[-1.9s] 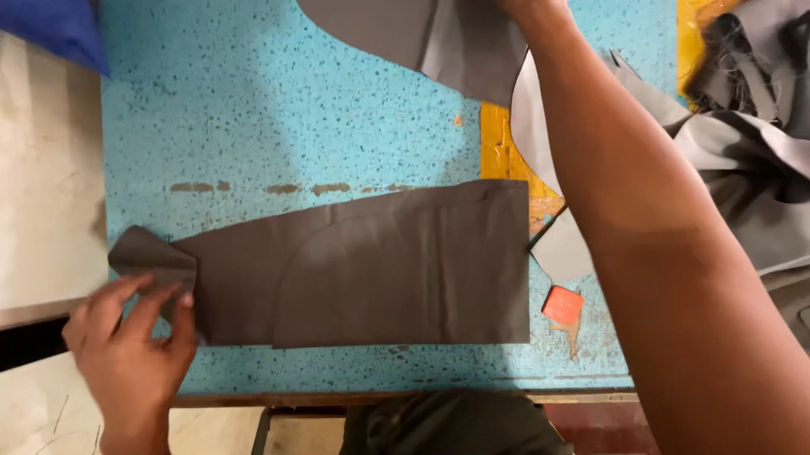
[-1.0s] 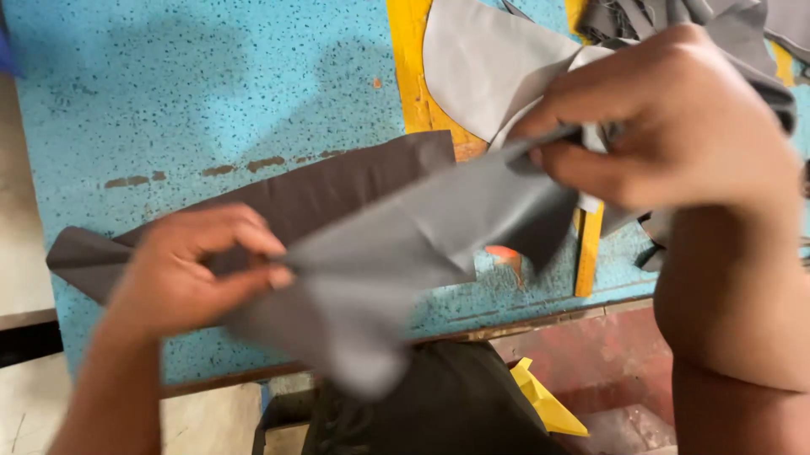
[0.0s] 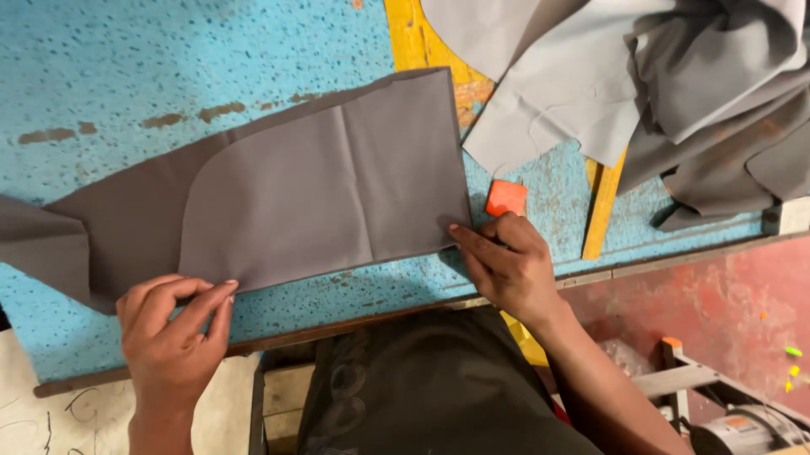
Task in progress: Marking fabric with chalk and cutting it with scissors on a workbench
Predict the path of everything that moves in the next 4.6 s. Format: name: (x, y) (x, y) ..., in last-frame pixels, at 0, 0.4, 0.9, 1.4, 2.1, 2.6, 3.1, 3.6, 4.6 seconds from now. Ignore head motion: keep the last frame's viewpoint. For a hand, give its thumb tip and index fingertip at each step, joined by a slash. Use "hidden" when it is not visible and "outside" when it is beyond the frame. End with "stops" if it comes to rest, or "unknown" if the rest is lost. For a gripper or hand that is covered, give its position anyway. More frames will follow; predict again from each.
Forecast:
dark gray rounded fabric piece: (329, 190) (336, 187) (333, 186) (339, 186) (335, 186) (343, 190) (345, 182) stops
left hand: (220, 282)/(233, 284) (239, 285)/(245, 284) (232, 282)/(220, 274) (203, 207)/(191, 201) (193, 207)/(183, 209) (195, 206)/(185, 208) (267, 206)/(257, 208) (448, 247)/(440, 242) (244, 181)/(244, 170)
right hand: (464, 241)/(454, 226) (474, 247)/(469, 227) (474, 248)/(470, 240) (475, 250)/(469, 242) (473, 246)/(469, 238) (480, 249)/(477, 235) (464, 274)/(472, 241) (473, 273)/(476, 240) (453, 273)/(462, 242)

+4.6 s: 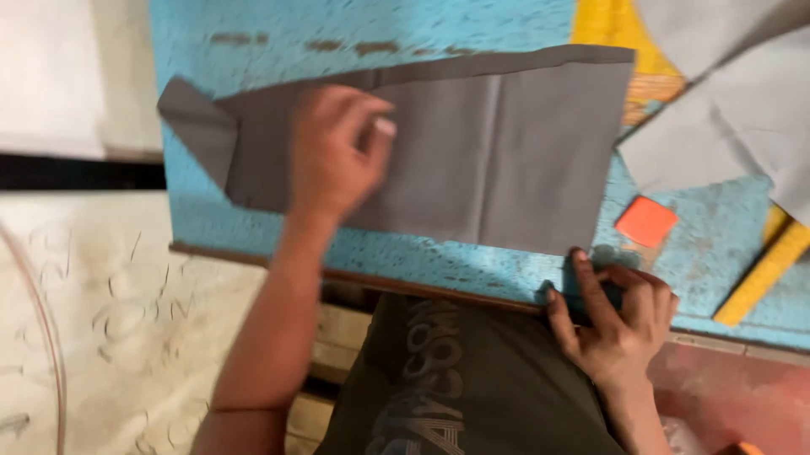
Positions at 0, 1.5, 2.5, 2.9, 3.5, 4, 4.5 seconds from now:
long light gray fabric panel: (728, 126) (728, 126) (728, 126) (728, 126) (728, 126) (728, 126) outside
left hand: (384, 125)/(387, 114) (335, 143)/(308, 153) (340, 139)/(310, 151) (389, 167)/(361, 128) (412, 178)/(387, 114) (409, 182)/(387, 115) (451, 140)/(450, 86)
right hand: (555, 283)/(579, 256) (551, 292)/(570, 264) (551, 291)/(573, 262) (548, 290)/(571, 261) (554, 291)/(581, 262) (619, 288)/(637, 257) outside

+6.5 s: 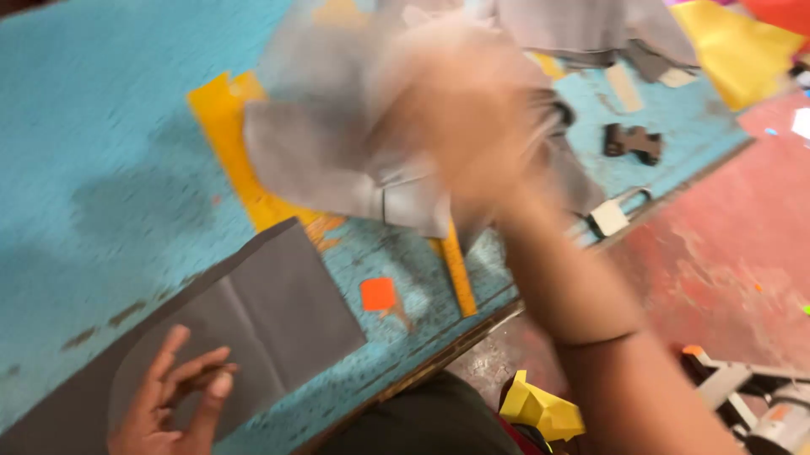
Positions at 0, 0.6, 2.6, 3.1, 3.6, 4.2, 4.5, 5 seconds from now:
long dark gray fabric panel: (551, 126) (551, 126) (440, 97) (220, 193) (169, 345) (175, 360) (176, 358) (191, 351)
long light gray fabric panel: hidden (305, 316) (388, 214) stops
left hand: (224, 366)/(180, 325) (292, 332)/(294, 295) outside unknown

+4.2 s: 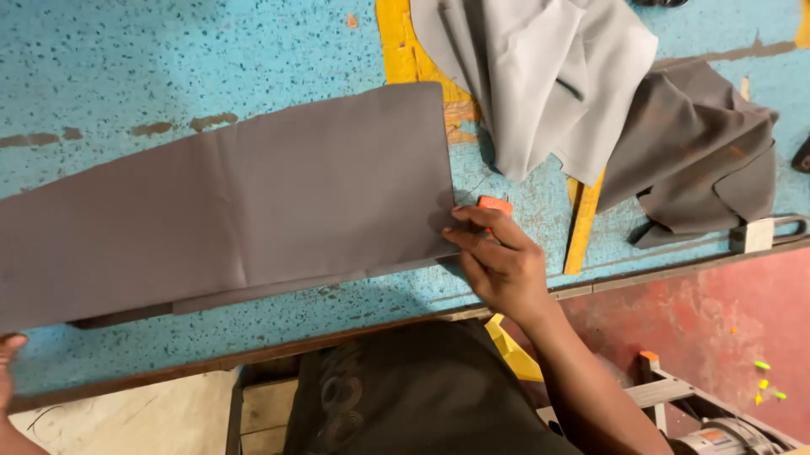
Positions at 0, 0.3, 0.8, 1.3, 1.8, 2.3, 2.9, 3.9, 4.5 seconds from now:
long dark gray fabric panel: (234, 209) (243, 206) (255, 209) (253, 215) (254, 209) (268, 210) (257, 218) (271, 207) (271, 207)
right hand: (467, 244)/(449, 233) (456, 250)/(450, 235) (459, 256)/(454, 252) (461, 260)/(456, 260) (464, 262)/(458, 256) (467, 262)/(466, 254) (459, 259)/(455, 262) (339, 287)/(351, 211) (373, 275)/(403, 197)

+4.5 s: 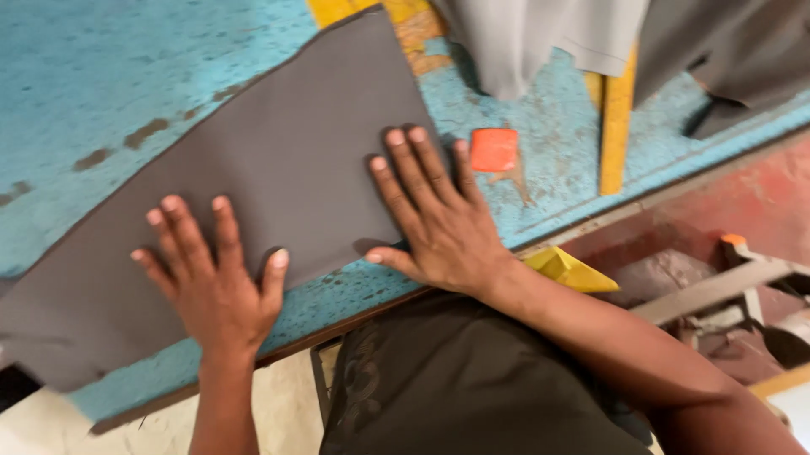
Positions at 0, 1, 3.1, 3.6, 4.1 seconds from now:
long light gray fabric panel: (538, 38) outside outside outside (165, 229)
left hand: (282, 249)/(218, 198) (233, 219)/(161, 165) unknown
right hand: (362, 258)/(374, 160) (506, 8)/outside (421, 95)/(415, 85) outside outside

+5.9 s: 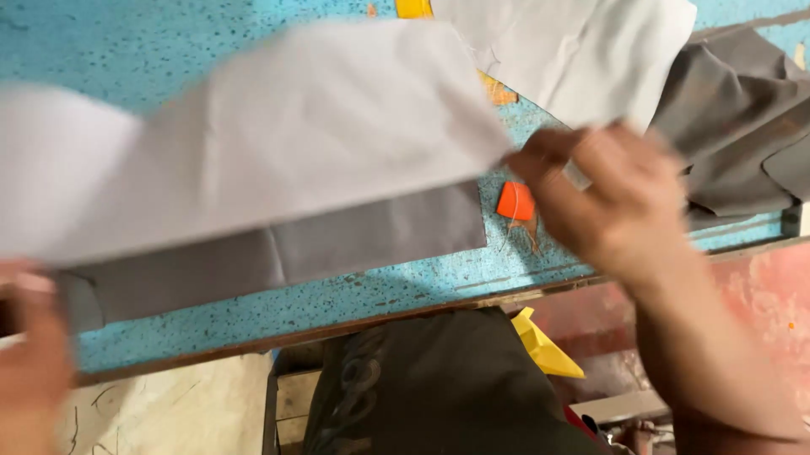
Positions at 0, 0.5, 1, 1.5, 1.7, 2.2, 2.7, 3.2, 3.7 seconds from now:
long light gray fabric panel: (240, 152) (278, 186) (272, 205) (279, 204) (283, 203) (276, 207) (282, 204) (276, 207) (285, 203)
left hand: (27, 279)/(35, 270) (142, 293)/(140, 286) (158, 307)/(160, 305) (172, 305)/(168, 303) (172, 305)/(169, 303) (176, 311)/(172, 307) (254, 292)/(245, 294) (289, 280)/(290, 285) (332, 268)/(335, 272)
right hand: (515, 148)/(527, 147) (495, 230)/(481, 227) (491, 249)/(480, 250) (490, 256)/(478, 251) (492, 255)/(479, 250) (493, 255)/(479, 246) (487, 257)/(490, 242) (480, 248)/(476, 249) (477, 259)/(479, 244)

